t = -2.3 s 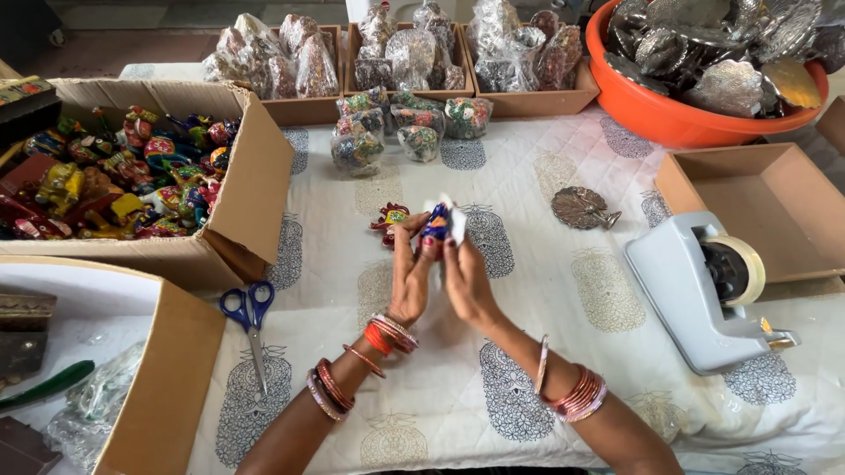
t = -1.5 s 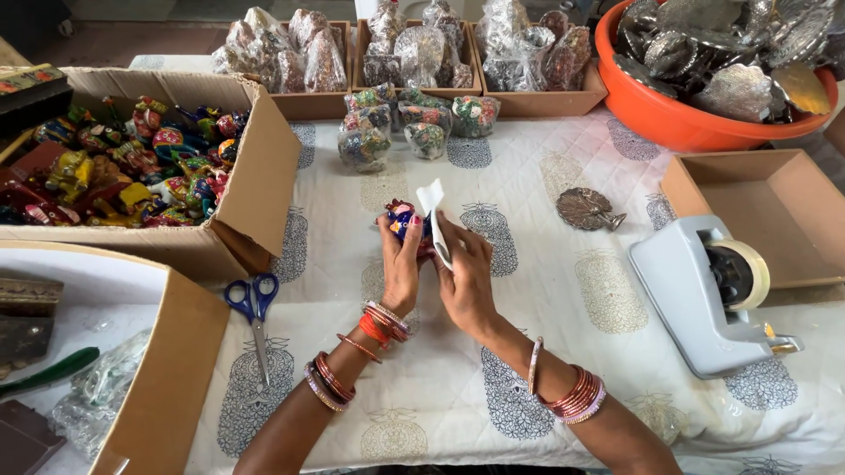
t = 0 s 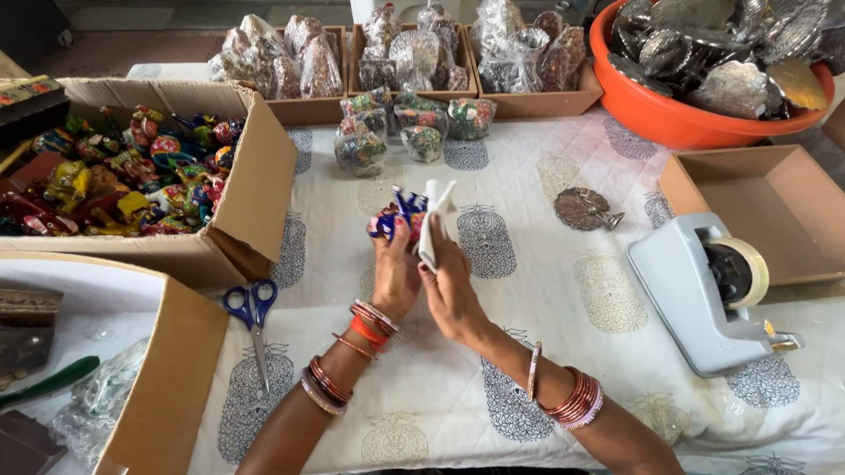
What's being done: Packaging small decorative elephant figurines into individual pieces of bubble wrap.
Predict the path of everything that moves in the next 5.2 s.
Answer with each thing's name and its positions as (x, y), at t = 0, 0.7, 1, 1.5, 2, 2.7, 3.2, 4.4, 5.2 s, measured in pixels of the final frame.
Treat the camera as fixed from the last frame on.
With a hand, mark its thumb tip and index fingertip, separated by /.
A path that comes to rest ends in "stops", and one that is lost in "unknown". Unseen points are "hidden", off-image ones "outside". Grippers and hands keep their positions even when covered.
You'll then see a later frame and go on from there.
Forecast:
blue painted elephant figurine: (400, 219) (411, 220) (394, 211) (427, 219) (442, 223) (419, 220) (405, 211) (417, 263) (415, 253)
white wiping cloth: (434, 219) (444, 198) (426, 214) (457, 208) (457, 188) (435, 201) (429, 205) (426, 225) (433, 213)
left hand: (402, 219)/(400, 214) (409, 223)/(408, 214) (392, 210)/(400, 210) (408, 225)/(414, 214) (423, 228)/(422, 218) (402, 218)/(413, 206) (388, 210)/(403, 199) (405, 226)/(431, 244) (405, 223)/(426, 235)
right hand: (425, 264)/(435, 221) (439, 244)/(449, 203) (419, 269)/(429, 224) (471, 230)/(461, 201) (473, 227)/(466, 192) (443, 251)/(442, 210) (441, 253)/(436, 215) (439, 257)/(430, 219) (438, 254)/(441, 213)

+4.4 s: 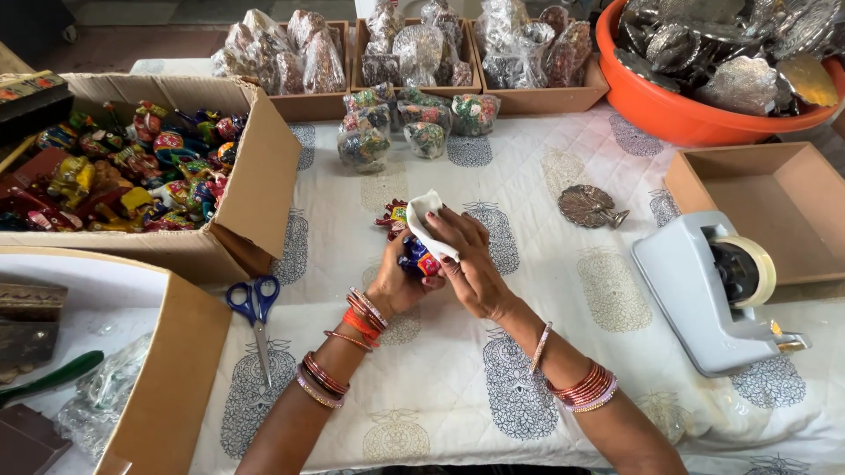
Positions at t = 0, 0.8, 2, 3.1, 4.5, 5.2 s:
blue painted elephant figurine: (420, 260) (418, 250) (412, 229) (421, 226) (414, 223) (402, 211)
white wiping cloth: (429, 222) (436, 210) (435, 218) (442, 209) stops
left hand: (409, 223)/(435, 241) (408, 220)/(430, 232) (406, 209)/(426, 194) (414, 221)/(425, 193) (396, 224)/(409, 198) (401, 218)/(393, 194)
right hand: (442, 254)/(433, 216) (441, 251)/(444, 210) (420, 260)/(427, 210) (435, 249)/(442, 206) (433, 246)/(436, 203) (426, 255)/(441, 206)

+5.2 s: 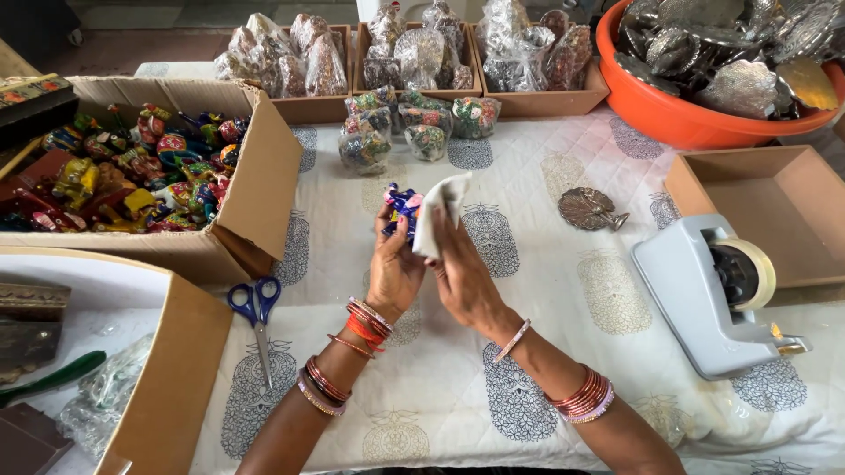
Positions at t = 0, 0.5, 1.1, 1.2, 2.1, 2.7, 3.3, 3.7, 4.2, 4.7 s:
blue painted elephant figurine: (403, 212) (402, 211) (393, 206) (403, 210) (415, 219) (409, 208) (409, 209) (412, 210) (415, 213) (421, 232)
white wiping cloth: (438, 211) (439, 209) (424, 230) (435, 221) (455, 195) (445, 218) (442, 213) (443, 216) (444, 216) (449, 212)
left hand: (401, 220)/(394, 195) (405, 220)/(397, 195) (401, 221)/(389, 200) (409, 226)/(392, 204) (427, 235)/(411, 212) (406, 218)/(407, 209) (414, 224)/(416, 209) (417, 229)/(410, 215) (421, 238)/(412, 205) (435, 250)/(428, 209)
right hand: (427, 256)/(441, 208) (431, 254)/(437, 210) (419, 273)/(424, 227) (429, 262)/(433, 218) (453, 241)/(455, 199) (447, 260)/(446, 213) (442, 256)/(438, 213) (441, 259)/(439, 218) (441, 261)/(437, 221) (444, 256)/(444, 219)

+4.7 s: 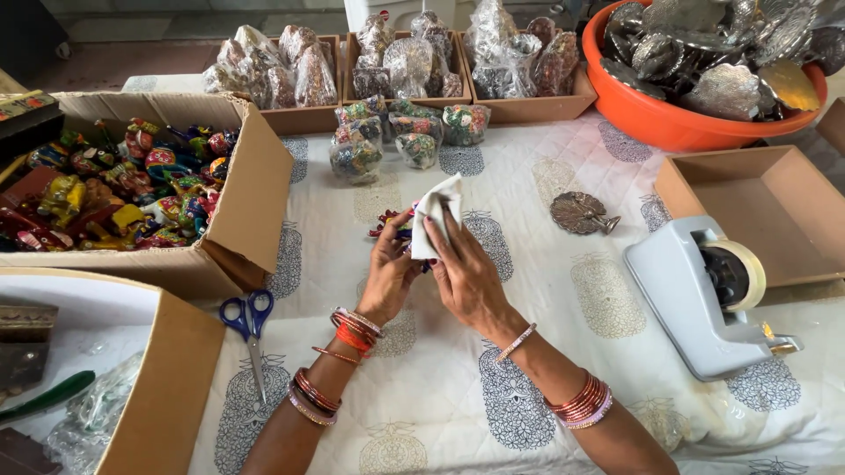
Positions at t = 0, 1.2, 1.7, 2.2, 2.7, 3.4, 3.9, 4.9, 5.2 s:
blue painted elephant figurine: (408, 235) (437, 240) (438, 237) (436, 243) (425, 231) (405, 238) (400, 219) (410, 215) (439, 237)
white wiping cloth: (434, 214) (452, 217) (456, 218) (448, 202) (443, 199) (416, 225) (416, 227) (422, 222) (451, 201)
left hand: (422, 252)/(414, 211) (422, 243)/(422, 212) (423, 241)/(425, 212) (425, 238)/(436, 232) (414, 235)/(428, 224) (407, 235)/(421, 217) (404, 238)/(408, 216) (411, 241)/(416, 217) (436, 247)/(441, 224)
right hand: (431, 258)/(429, 221) (472, 223)/(451, 211) (466, 226)/(442, 225) (450, 238)/(448, 205) (445, 239)/(445, 200) (411, 284)/(414, 229) (410, 282)/(417, 227) (412, 277)/(428, 220) (449, 235)/(439, 223)

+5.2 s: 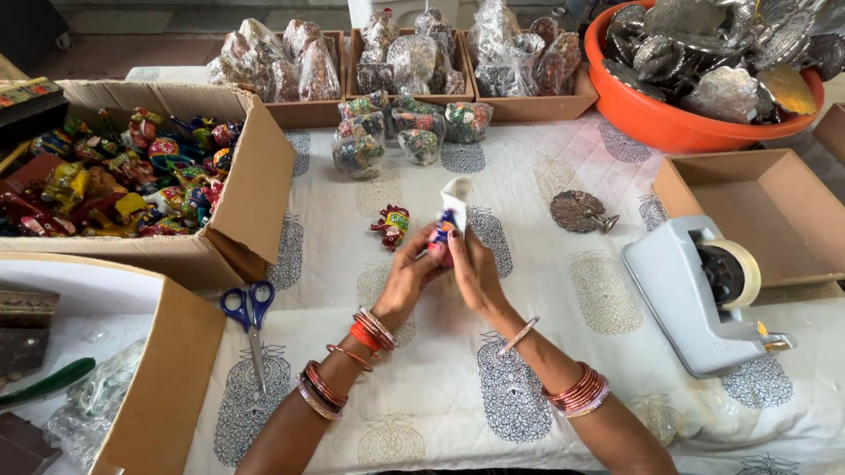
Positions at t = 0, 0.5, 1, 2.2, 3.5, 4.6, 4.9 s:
blue painted elephant figurine: (442, 237) (436, 241) (424, 232) (408, 228) (397, 228) (427, 236) (400, 229)
white wiping cloth: (456, 202) (453, 198) (438, 204) (434, 209) (433, 212) (449, 200) (430, 215)
left hand: (439, 247)/(445, 225) (431, 239)/(441, 221) (417, 234)/(429, 222) (412, 234)/(408, 223) (408, 233)/(398, 225) (433, 245)/(416, 230) (403, 231)/(393, 220)
right hand: (453, 235)/(443, 224) (453, 239)/(451, 203) (442, 246)/(440, 209) (432, 255)/(436, 217) (432, 259)/(431, 224) (451, 243)/(449, 221) (422, 267)/(425, 234)

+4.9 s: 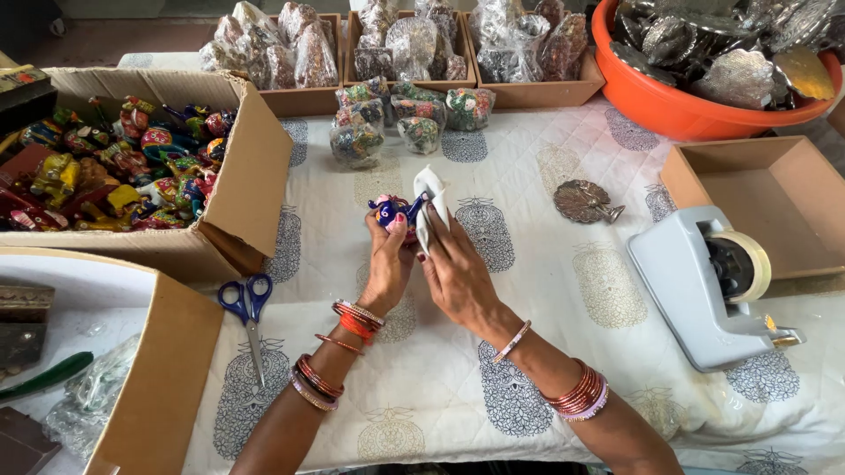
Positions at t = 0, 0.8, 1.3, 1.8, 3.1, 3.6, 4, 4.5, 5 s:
blue painted elephant figurine: (400, 216) (400, 216) (390, 212) (399, 208) (404, 212) (415, 214) (392, 208) (404, 229) (415, 248)
white wiping cloth: (430, 202) (441, 198) (433, 202) (440, 197) (429, 211) (442, 204) (418, 204) (410, 206) (422, 194)
left hand: (402, 219)/(393, 207) (402, 215)/(390, 207) (396, 213)/(403, 211) (398, 214)/(389, 204) (402, 221)/(397, 203) (417, 231)/(397, 202) (396, 219)/(399, 201) (386, 214)/(412, 205) (395, 225)/(424, 218)
right hand: (422, 256)/(425, 222) (430, 246)/(434, 207) (423, 252)/(425, 212) (429, 248)/(431, 209) (449, 236)/(431, 219) (463, 228)/(445, 219) (418, 257)/(413, 219) (413, 266)/(407, 229) (429, 248)/(422, 224)

